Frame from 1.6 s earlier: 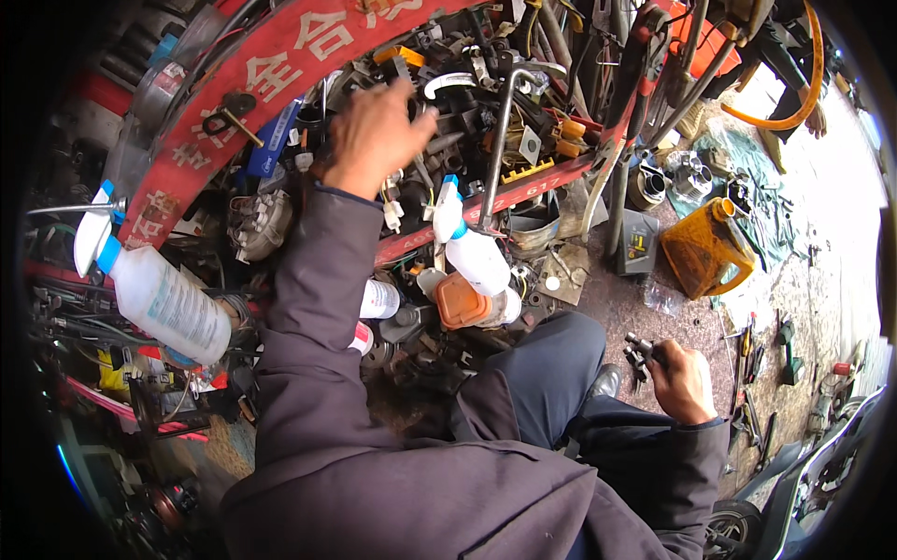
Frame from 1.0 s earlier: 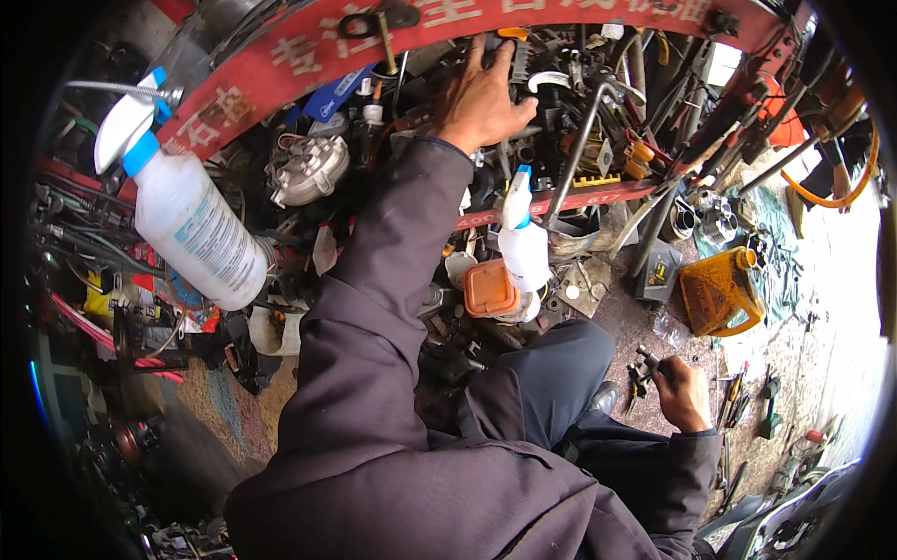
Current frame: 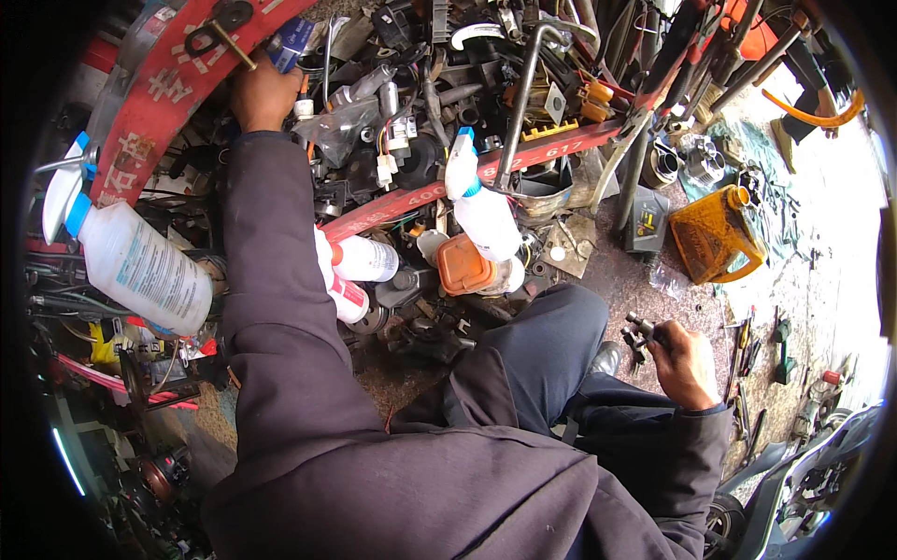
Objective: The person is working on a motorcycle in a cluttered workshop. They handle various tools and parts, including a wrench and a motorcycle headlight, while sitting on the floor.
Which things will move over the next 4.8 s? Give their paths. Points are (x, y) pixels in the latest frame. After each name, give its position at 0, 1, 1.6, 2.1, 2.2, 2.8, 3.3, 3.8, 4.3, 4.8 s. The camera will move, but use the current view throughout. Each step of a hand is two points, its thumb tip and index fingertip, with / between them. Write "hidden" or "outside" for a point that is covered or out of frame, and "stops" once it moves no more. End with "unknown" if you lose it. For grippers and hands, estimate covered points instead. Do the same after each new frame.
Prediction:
blue cardboard box: (289, 45) outside (392, 1) stops
left hand: (295, 69)/(268, 53) outside (428, 84)/(412, 48) (297, 58)/(286, 49) (297, 58)/(289, 53) (256, 42)/(258, 35) (252, 27)/(268, 19) (250, 37)/(240, 31) (251, 54)/(247, 41) (271, 88)/(288, 63)

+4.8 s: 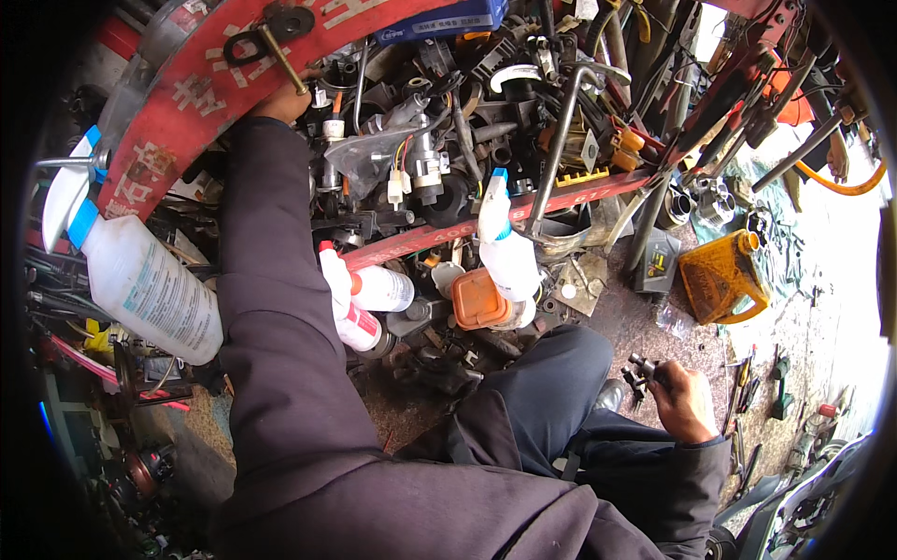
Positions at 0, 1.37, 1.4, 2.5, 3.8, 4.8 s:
metal puller tool with bolts: (646, 370) (658, 348) (658, 349) (665, 361) (622, 274) hidden
small dark metal part: hidden (623, 346) (632, 348) (628, 334) (520, 351) hidden
left hand: (295, 100)/(314, 76) (621, 357)/(630, 316) (640, 373)/(649, 324) (651, 350)/(647, 339) (527, 357)/(532, 341) (266, 160)/(265, 163)
right hand: (654, 388)/(661, 377) (662, 365)/(666, 353) (662, 364)/(666, 351) (676, 361)/(669, 355) (653, 347)/(647, 303) (635, 365)/(630, 348)

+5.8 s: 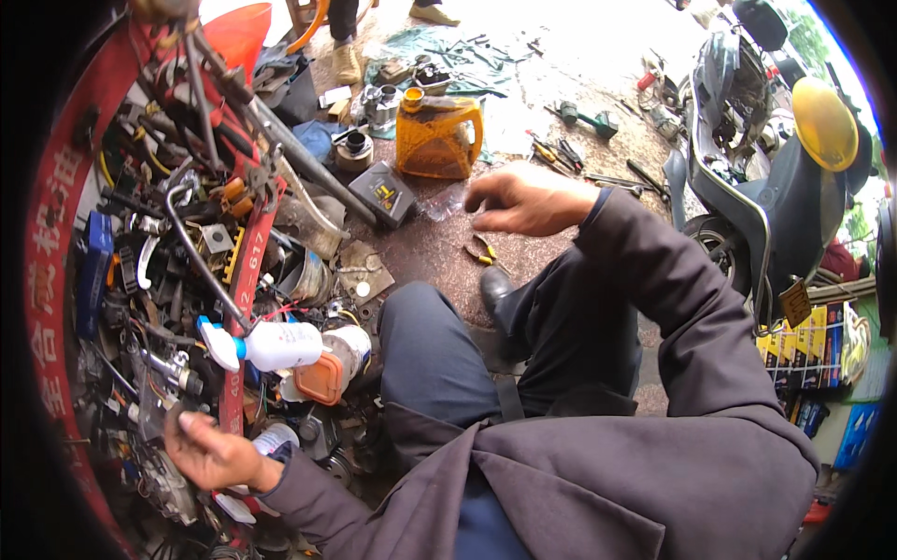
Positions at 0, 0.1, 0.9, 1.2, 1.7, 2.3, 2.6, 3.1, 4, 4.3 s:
dark steel rod tool: hidden hidden hidden hidden hidden hidden hidden (475, 46) (482, 31) (532, 29)
left hand: (181, 418)/(170, 411) (189, 378)/(179, 366) (304, 142)/(294, 131) (342, 138)/(330, 131) (602, 124)/(586, 123) (564, 68)/(554, 73) (539, 83)/(533, 88) (546, 73)/(540, 76) (555, 59)/(551, 65) (555, 27)/(537, 39)
right hand: (478, 226)/(476, 214) (504, 188)/(505, 180) (530, 181)/(530, 188) (503, 148)/(502, 153) (591, 148)/(592, 159) (566, 53)/(570, 64) (538, 44)/(542, 51) (476, 52)/(474, 51) (485, 37)/(482, 35) (532, 27)/(525, 29)

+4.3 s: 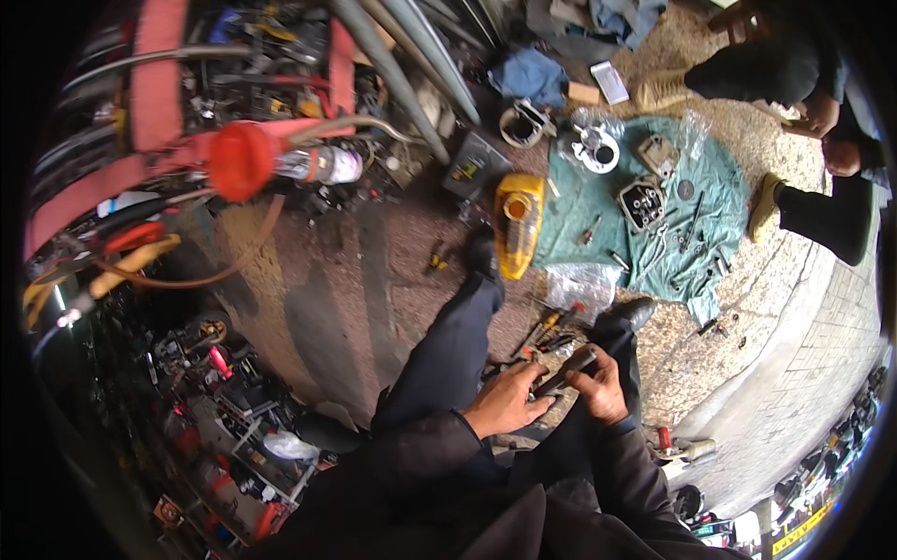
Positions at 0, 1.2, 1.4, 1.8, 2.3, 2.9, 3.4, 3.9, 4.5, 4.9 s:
dark steel rod tool: (566, 371) (316, 430) (295, 401) (222, 322) (171, 251) (174, 161) hidden hidden hidden hidden
left hand: (548, 399)/(544, 372) (305, 433)/(307, 418) (250, 386)/(244, 368) (117, 276)/(113, 271) (122, 235)/(121, 231) (222, 202)/(221, 200) (243, 198)/(244, 194) (228, 211)/(228, 208) (224, 214)/(223, 212) (225, 240)/(223, 236)
right hand: (567, 373)/(572, 362) (315, 433)/(319, 426) (303, 405)/(307, 402) (221, 324)/(227, 323) (166, 252)/(175, 250) (170, 165)/(176, 153) (169, 83)/(161, 77) (187, 45)/(186, 37) (175, 137)/(171, 134) (208, 136)/(205, 131)

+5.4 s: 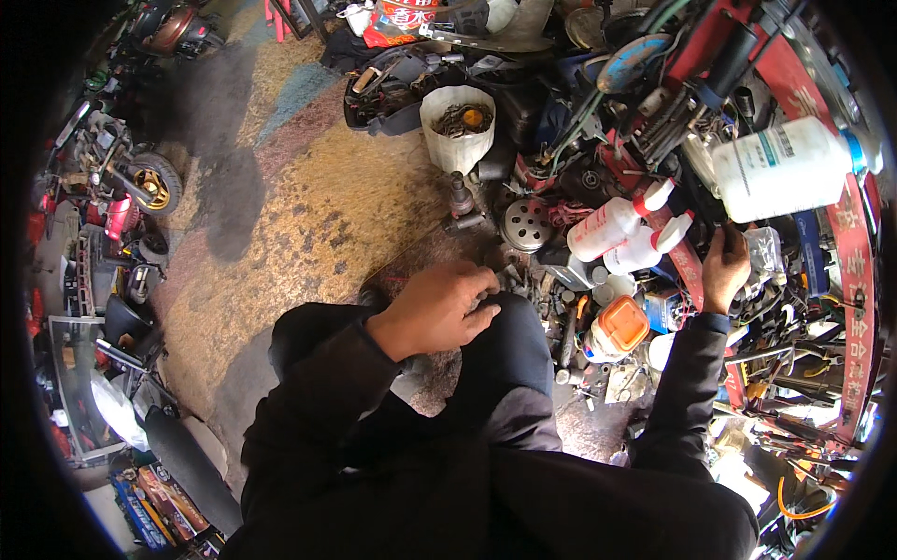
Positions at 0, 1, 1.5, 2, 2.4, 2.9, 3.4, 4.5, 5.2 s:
grey and black fairing panel: (498, 34) (498, 34) (498, 34) (498, 34) (498, 34) (498, 34) (498, 34) (522, 29) (520, 24)
left hand: (494, 312)/(491, 292) (467, 293)/(472, 269) (473, 218)/(474, 206) (507, 214)/(506, 208) (491, 192)/(488, 188) (479, 85)/(476, 96) (465, 71)/(468, 86) (485, 45)/(492, 48) (499, 49)/(502, 48)
right hand: (722, 229)/(724, 225) (727, 239)/(730, 237) (735, 266)/(743, 270) (721, 256)/(725, 254) (709, 228)/(720, 222) (708, 233)/(719, 226) (712, 250)/(724, 238) (728, 334)/(741, 330) (745, 342)/(753, 337)

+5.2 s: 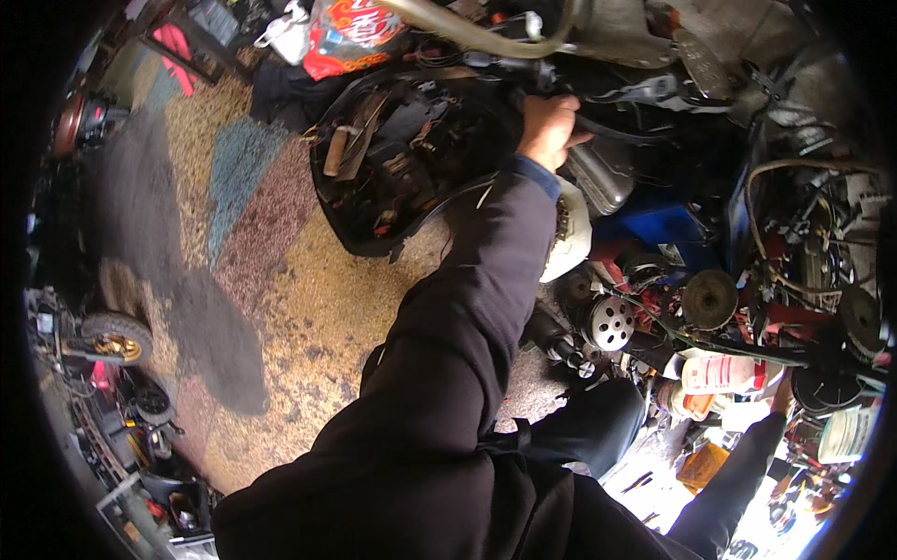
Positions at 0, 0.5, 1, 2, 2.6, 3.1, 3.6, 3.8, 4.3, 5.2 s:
grey and black fairing panel: (638, 77) (623, 76) (629, 86) (564, 87) (535, 92) (543, 115) (564, 184) (562, 186) (556, 140) (301, 197)
round LED headlight: (701, 63) (702, 68) (700, 66) (681, 67) (684, 84) (690, 90) (700, 130) (702, 134) (691, 100) (456, 110)
left hand: (578, 101)/(574, 92) (582, 98)/(577, 94) (573, 98)/(573, 93) (490, 110)/(498, 113) (475, 159)/(481, 155) (474, 160)/(478, 156) (429, 64)/(437, 76) (458, 44)/(468, 56) (462, 34)/(477, 47) (251, 151)/(275, 157)
right hand: (783, 372)/(789, 363) (790, 363)/(794, 355) (791, 367)/(794, 358) (788, 367)/(793, 364) (625, 417)/(628, 405) (664, 179)/(645, 168) (678, 182)/(655, 168) (682, 195)/(658, 179) (668, 210)/(649, 195) (409, 249)/(430, 238)

